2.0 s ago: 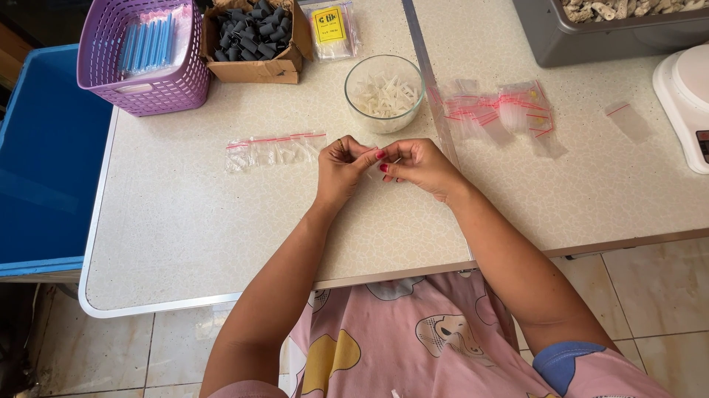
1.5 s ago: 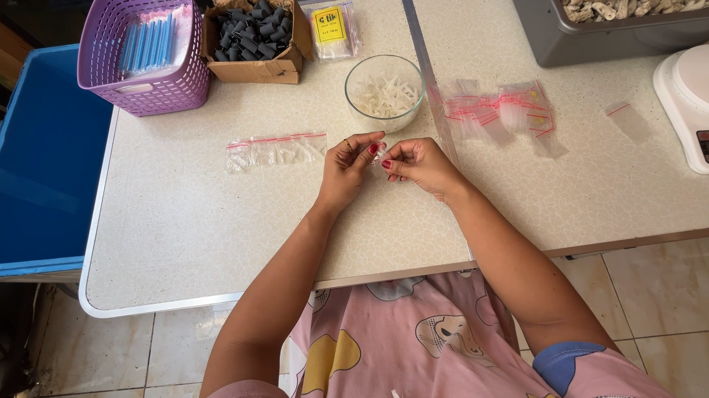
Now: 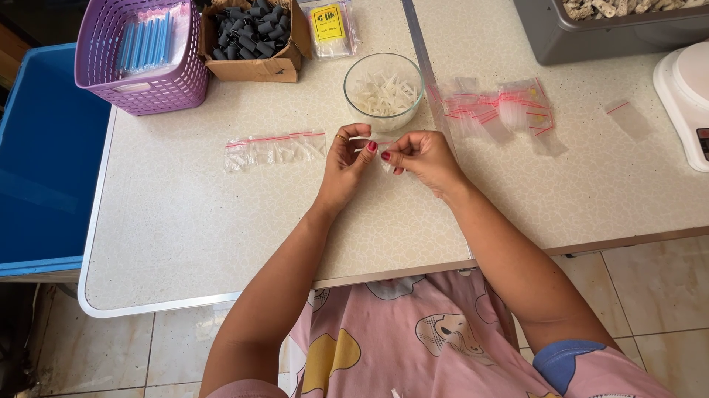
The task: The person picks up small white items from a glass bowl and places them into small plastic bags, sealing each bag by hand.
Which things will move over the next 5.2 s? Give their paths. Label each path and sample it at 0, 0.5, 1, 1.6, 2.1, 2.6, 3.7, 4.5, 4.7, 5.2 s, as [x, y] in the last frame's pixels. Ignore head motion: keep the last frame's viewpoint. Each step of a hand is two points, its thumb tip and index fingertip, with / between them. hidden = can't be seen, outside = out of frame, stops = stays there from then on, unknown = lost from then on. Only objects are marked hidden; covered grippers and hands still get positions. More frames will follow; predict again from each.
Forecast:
left hand: [376, 142]/[369, 128] [391, 157]/[381, 148] [387, 150]/[384, 145] [381, 150]/[382, 150] [384, 146]/[381, 138] [376, 141]/[370, 148] [377, 141]/[379, 139] [377, 143]/[381, 142] [385, 151]/[375, 149] [375, 140]/[383, 134]
right hand: [382, 155]/[385, 150] [382, 149]/[388, 147] [385, 145]/[387, 139] [383, 146]/[383, 141] [381, 152]/[384, 147] [375, 162]/[378, 157] [374, 170]/[375, 158] [382, 153]/[380, 155] [385, 146]/[380, 154] [373, 160]/[371, 155]

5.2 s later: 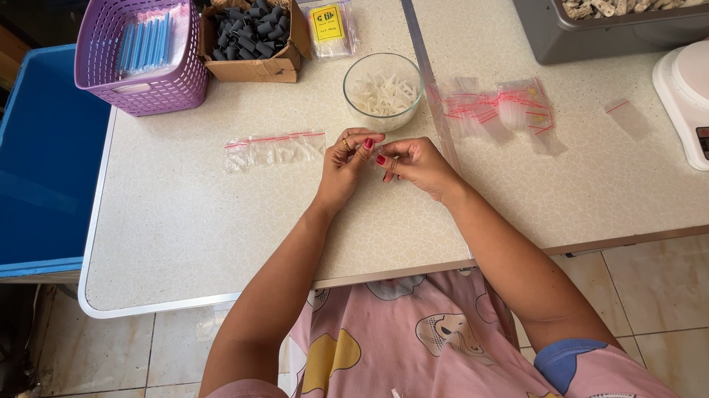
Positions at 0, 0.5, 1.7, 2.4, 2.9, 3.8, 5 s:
left hand: [374, 140]/[382, 135] [372, 140]/[371, 133] [377, 142]/[375, 143] [375, 140]/[376, 141] [386, 150]/[377, 149] [388, 156]/[377, 134] [376, 143]/[373, 134]
right hand: [373, 161]/[370, 155] [376, 162]/[376, 156] [383, 149]/[383, 146] [375, 156]/[375, 155] [374, 164]/[382, 161] [374, 161]/[381, 155] [369, 106]/[364, 98]

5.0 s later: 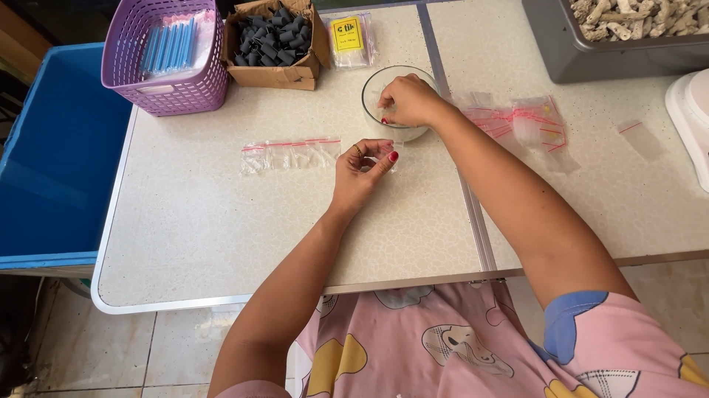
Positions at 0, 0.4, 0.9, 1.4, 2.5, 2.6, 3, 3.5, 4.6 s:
small clear zip bag with red seal: [387, 156] [387, 157] [388, 156] [390, 161] [389, 168] [389, 168] [385, 166] [384, 169] [402, 159]
small white plastic piece: hidden [386, 104] [414, 121] [405, 148] [399, 159] [399, 159] [394, 159] [386, 168] hidden
left hand: [394, 156]/[392, 146] [395, 156]/[393, 148] [401, 159]/[391, 144] [402, 165]/[392, 148] [406, 172]/[397, 156] [406, 172]/[397, 156] [403, 169]/[391, 151] [403, 172]/[392, 152] [399, 163]/[396, 157]
right hand: [386, 117]/[381, 110] [392, 106]/[388, 104] [418, 119]/[418, 108] [416, 143]/[410, 139] [405, 158]/[402, 149] [405, 159]/[402, 150] [399, 163]/[401, 150] [399, 167]/[397, 164] [408, 148]/[408, 142]

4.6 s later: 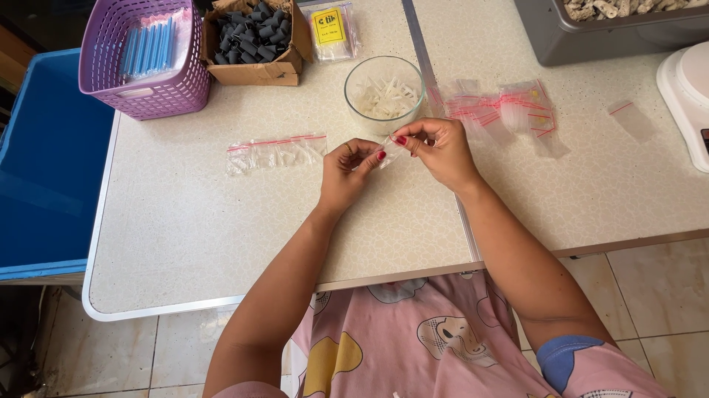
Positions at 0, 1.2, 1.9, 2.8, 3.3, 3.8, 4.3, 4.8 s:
right hand: [394, 139]/[394, 133] [392, 153]/[396, 154] [393, 145]/[393, 144] [389, 153]/[393, 156] [394, 145]/[394, 147] [398, 135]/[395, 139] [400, 139]/[397, 125] [398, 146]/[395, 139]

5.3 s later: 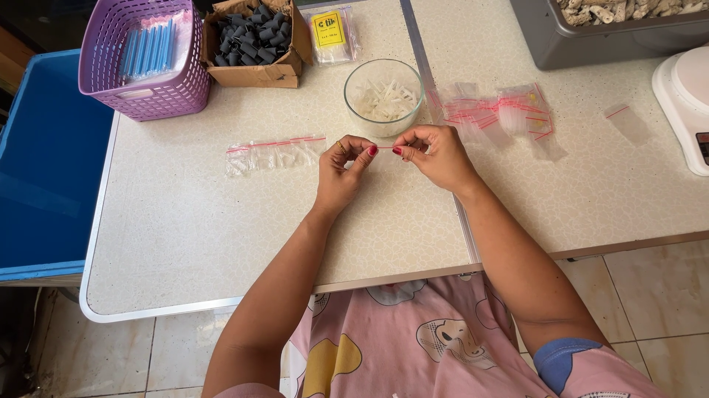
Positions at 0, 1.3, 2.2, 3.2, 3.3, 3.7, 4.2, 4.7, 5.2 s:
small clear zip bag with red seal: [384, 153] [383, 167] [383, 169] [390, 148] [391, 151] [396, 163] [394, 165] [385, 170] [236, 154]
left hand: [377, 147]/[374, 147] [384, 156]/[381, 155] [382, 156]/[379, 156] [387, 159]/[384, 153] [389, 160]/[385, 154] [392, 169]/[390, 163] [390, 171]/[388, 167] [379, 176]/[377, 171] [250, 126]/[248, 129]
right hand: [395, 150]/[394, 146] [390, 157]/[389, 156] [388, 157]/[387, 159] [397, 140]/[398, 137] [399, 143]/[397, 135] [393, 144]/[392, 140] [394, 145]/[394, 145] [390, 150]/[387, 152] [401, 140]/[399, 132]

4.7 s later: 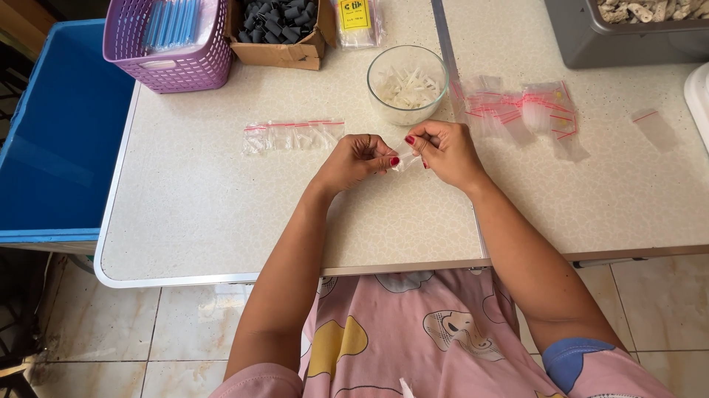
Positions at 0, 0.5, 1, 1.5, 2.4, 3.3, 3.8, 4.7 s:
small clear zip bag with red seal: [404, 157] [256, 130] [248, 139] [251, 138] stops
empty clear zip bag with red seal: hidden hidden hidden hidden hidden [524, 104] [404, 145] [402, 163]
left hand: [398, 163]/[396, 158] [272, 104]/[270, 106] [255, 141]/[244, 141] [257, 143]/[243, 140] [386, 154]/[387, 140] [389, 160]/[390, 152] [407, 154]/[404, 142] [404, 156]/[399, 153]
right hand: [410, 138]/[407, 140] [423, 128]/[421, 120] [431, 124]/[427, 119] [428, 126]/[426, 119] [506, 135]/[520, 120] [527, 108]/[527, 108] [405, 143]/[409, 136] [395, 175]/[401, 171]

